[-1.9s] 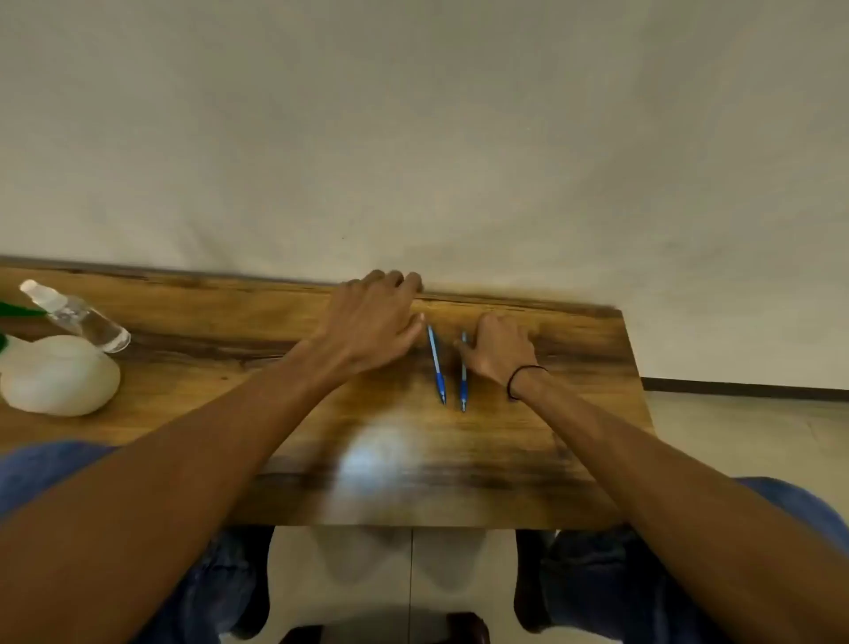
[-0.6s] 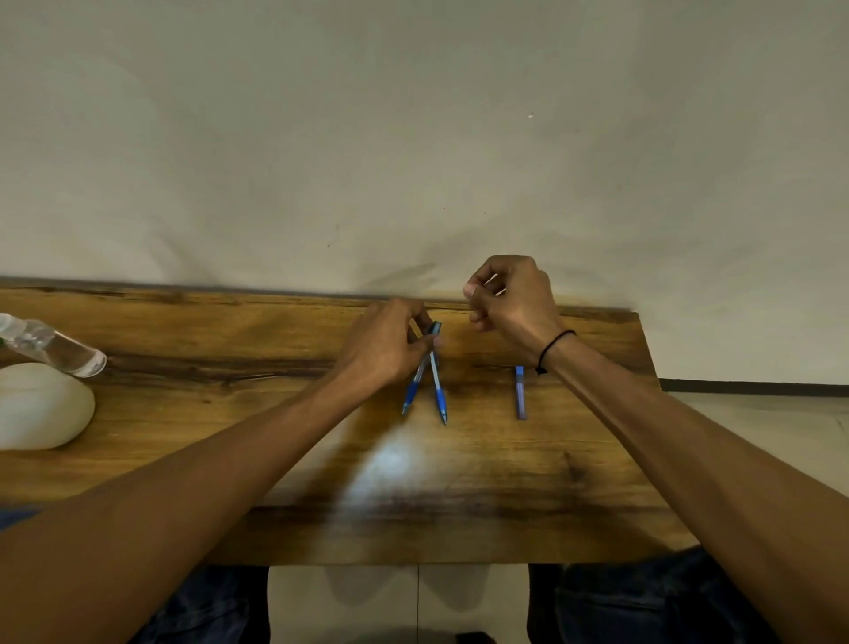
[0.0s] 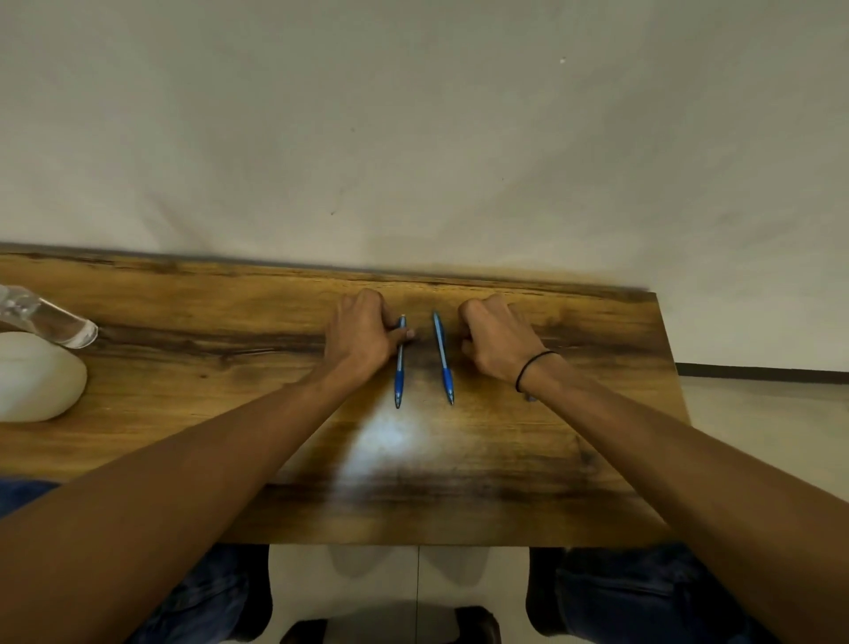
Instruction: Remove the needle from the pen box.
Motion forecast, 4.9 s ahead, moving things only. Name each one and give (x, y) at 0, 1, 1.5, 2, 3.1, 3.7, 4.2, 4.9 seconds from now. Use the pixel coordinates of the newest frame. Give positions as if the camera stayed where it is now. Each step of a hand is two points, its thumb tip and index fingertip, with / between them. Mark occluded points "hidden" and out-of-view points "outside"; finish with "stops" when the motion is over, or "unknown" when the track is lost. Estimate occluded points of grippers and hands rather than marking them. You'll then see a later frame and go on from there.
blue mechanical pencil: (399, 363) (393, 389) stops
translucent pencil lead case: (528, 397) (519, 408) (484, 353) (484, 331) (495, 208) (441, 183) (436, 169) (527, 142)
small blue case cap: hidden hidden hidden (518, 307) (512, 356) stops
left hand: (417, 332)/(394, 328) (446, 294)/(435, 295) (491, 335)/(480, 318) (474, 329)/(477, 324) (488, 227)/(479, 224) (301, 145)/(473, 156) (300, 134)/(475, 140) (408, 130)/(433, 166)
right hand: (470, 338)/(471, 327) (503, 369)/(517, 367) (485, 320)/(496, 312) (519, 300)/(525, 305) (477, 235)/(494, 225) (483, 211)/(456, 196) (499, 205)/(453, 165) (514, 208)/(501, 181)

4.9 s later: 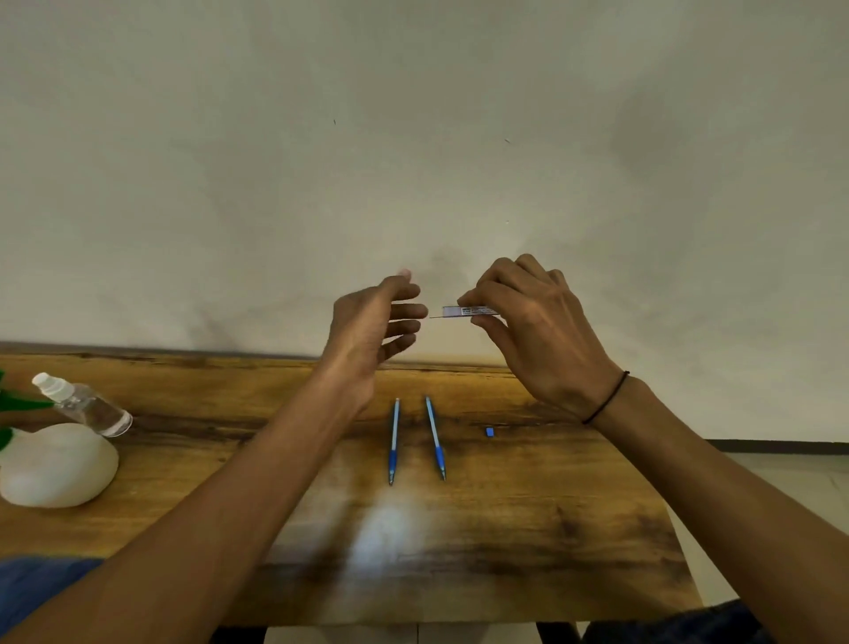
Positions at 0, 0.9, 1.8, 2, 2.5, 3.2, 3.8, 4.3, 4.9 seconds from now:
translucent pencil lead case: (468, 311) (490, 309) (414, 308) (408, 308) (427, 333) (415, 341) (433, 333) (438, 339) (456, 359)
small blue case cap: (490, 432) (490, 432) (490, 432) (490, 432) (490, 431) (473, 386) (445, 313) (448, 324) hidden
thin needle-like pencil lead: (435, 317) (444, 310) (400, 259) (397, 249) (437, 258) (446, 263) (451, 270) (449, 275) (421, 293)
left hand: (404, 270)/(421, 291) (423, 303)/(421, 309) (386, 280)/(393, 283) (386, 274)/(394, 278) (424, 286)/(429, 290) (439, 294)/(446, 301) (433, 293)/(441, 299) (425, 289)/(430, 296) (402, 302)/(406, 308)
right hand: (481, 320)/(470, 302) (500, 314)/(490, 305) (414, 323)/(417, 326) (421, 314)/(419, 317) (491, 420)/(489, 400) (473, 319)/(474, 316) (445, 319)/(440, 305) (449, 331)/(447, 317) (466, 326)/(469, 309)

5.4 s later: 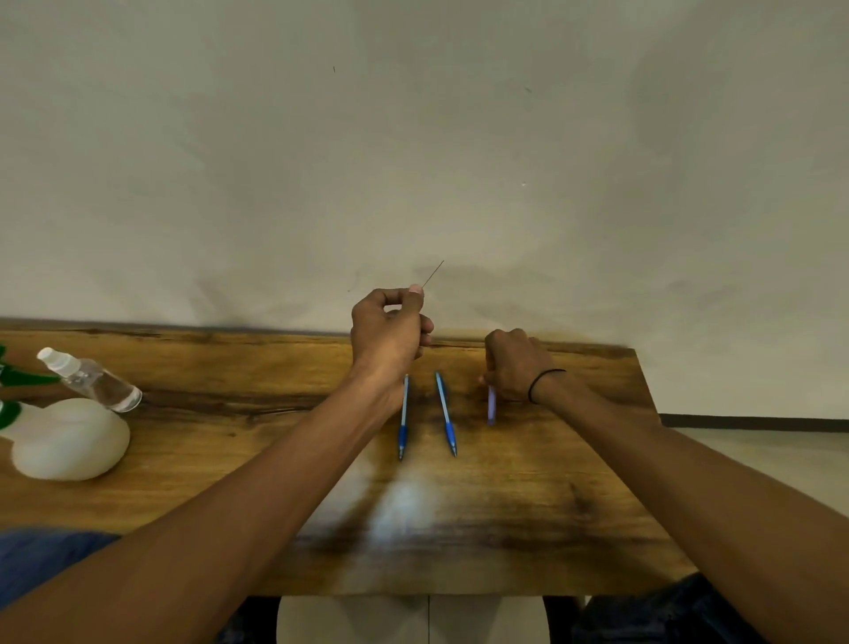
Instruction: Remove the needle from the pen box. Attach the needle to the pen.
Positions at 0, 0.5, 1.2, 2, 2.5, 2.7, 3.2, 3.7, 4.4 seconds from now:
blue mechanical pencil: (403, 417) (403, 417) (404, 422) (443, 326) (415, 350) stops
thin needle-like pencil lead: (432, 274) (450, 271) (460, 278) (450, 284) (424, 329) (422, 330) (420, 330) hidden hidden
left hand: (414, 283)/(415, 288) (435, 286)/(442, 293) (417, 372)/(384, 382) (441, 337)/(438, 328) (419, 357)/(414, 351) stops
right hand: (481, 380)/(494, 360) (457, 273)/(453, 276) (458, 282)/(459, 285) (448, 290)/(451, 291) (427, 316)/(430, 315) (425, 318)/(428, 316) (422, 323)/(423, 322) (426, 331)/(423, 330) (469, 392)/(464, 382)

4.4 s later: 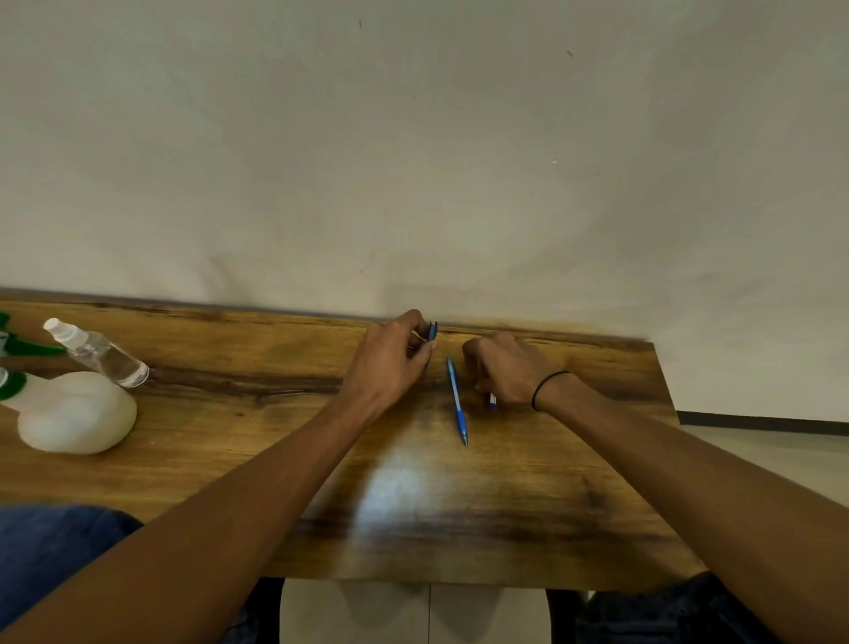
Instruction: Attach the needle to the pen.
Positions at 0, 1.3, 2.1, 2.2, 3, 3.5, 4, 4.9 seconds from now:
blue mechanical pencil: (431, 333) (442, 339) (517, 195) (540, 165) (627, 118) (638, 119) (648, 129) (659, 83)
left hand: (433, 342)/(429, 338) (444, 343)/(439, 333) (425, 259)/(420, 247) (416, 240)/(416, 233) (431, 237)/(431, 237) (432, 240)/(429, 239) (435, 241)/(432, 240) (437, 249)/(437, 245)
right hand: (480, 380)/(475, 370) (451, 318)/(443, 323) (517, 159)/(503, 160) (540, 128)/(515, 131) (606, 43)/(580, 146) (620, 37)/(593, 144) (620, 38)/(605, 146) (600, 30)/(591, 141)

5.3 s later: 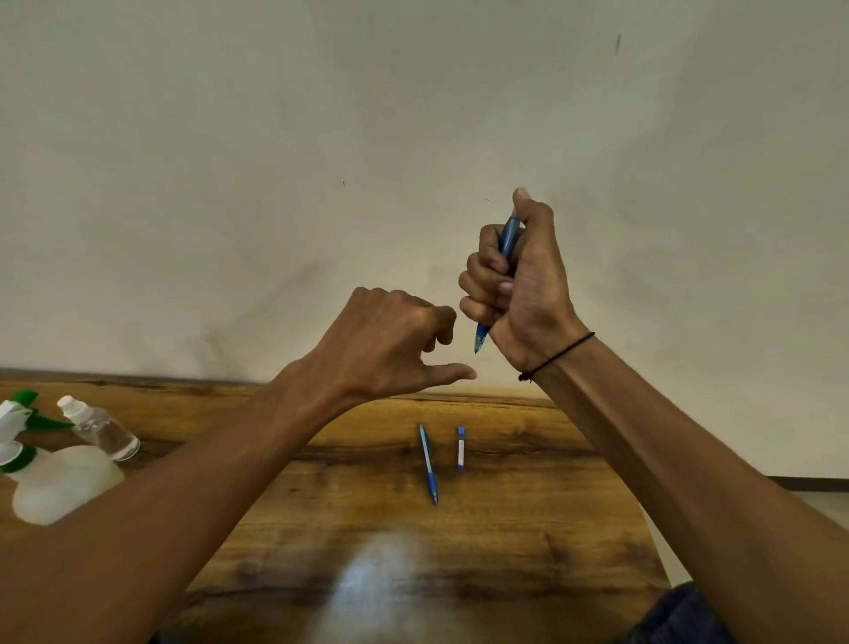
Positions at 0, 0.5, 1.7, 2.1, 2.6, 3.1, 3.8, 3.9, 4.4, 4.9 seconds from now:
blue mechanical pencil: (499, 274) (500, 281) (509, 281) (513, 280) (486, 268) (475, 255) (516, 264) (515, 263) (516, 270) (506, 286)
left hand: (478, 370)/(447, 335) (458, 368)/(441, 335) (442, 332)/(434, 324) (450, 345)/(437, 329) (447, 342)/(434, 330) (438, 337)/(424, 331) stops
right hand: (517, 198)/(505, 270) (517, 208)/(509, 273) (525, 207)/(521, 275) (530, 205)/(526, 273) (516, 195)/(491, 249) (492, 213)/(463, 238) (541, 194)/(534, 273) (539, 190)/(531, 272) (550, 201)/(534, 277) (540, 219)/(524, 287)

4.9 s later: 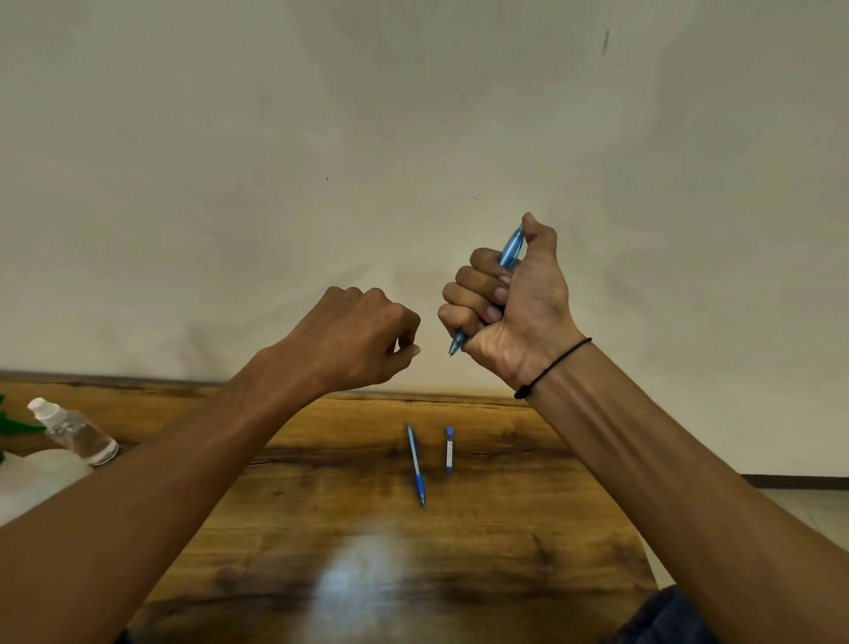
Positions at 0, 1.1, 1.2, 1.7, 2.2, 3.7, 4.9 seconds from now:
blue mechanical pencil: (491, 284) (490, 286) (491, 286) (489, 285) (488, 288) (490, 292) (445, 333)
left hand: (424, 336)/(411, 334) (427, 340)/(414, 337) (428, 340)/(414, 337) (425, 339)/(413, 335) (426, 337)/(412, 334) (428, 339)/(414, 338) (441, 363)/(439, 366)
right hand: (526, 217)/(509, 285) (525, 210)/(512, 282) (525, 210)/(513, 283) (522, 208)/(514, 282) (524, 209)/(512, 286) (524, 211)/(513, 287) (453, 296)/(426, 313)

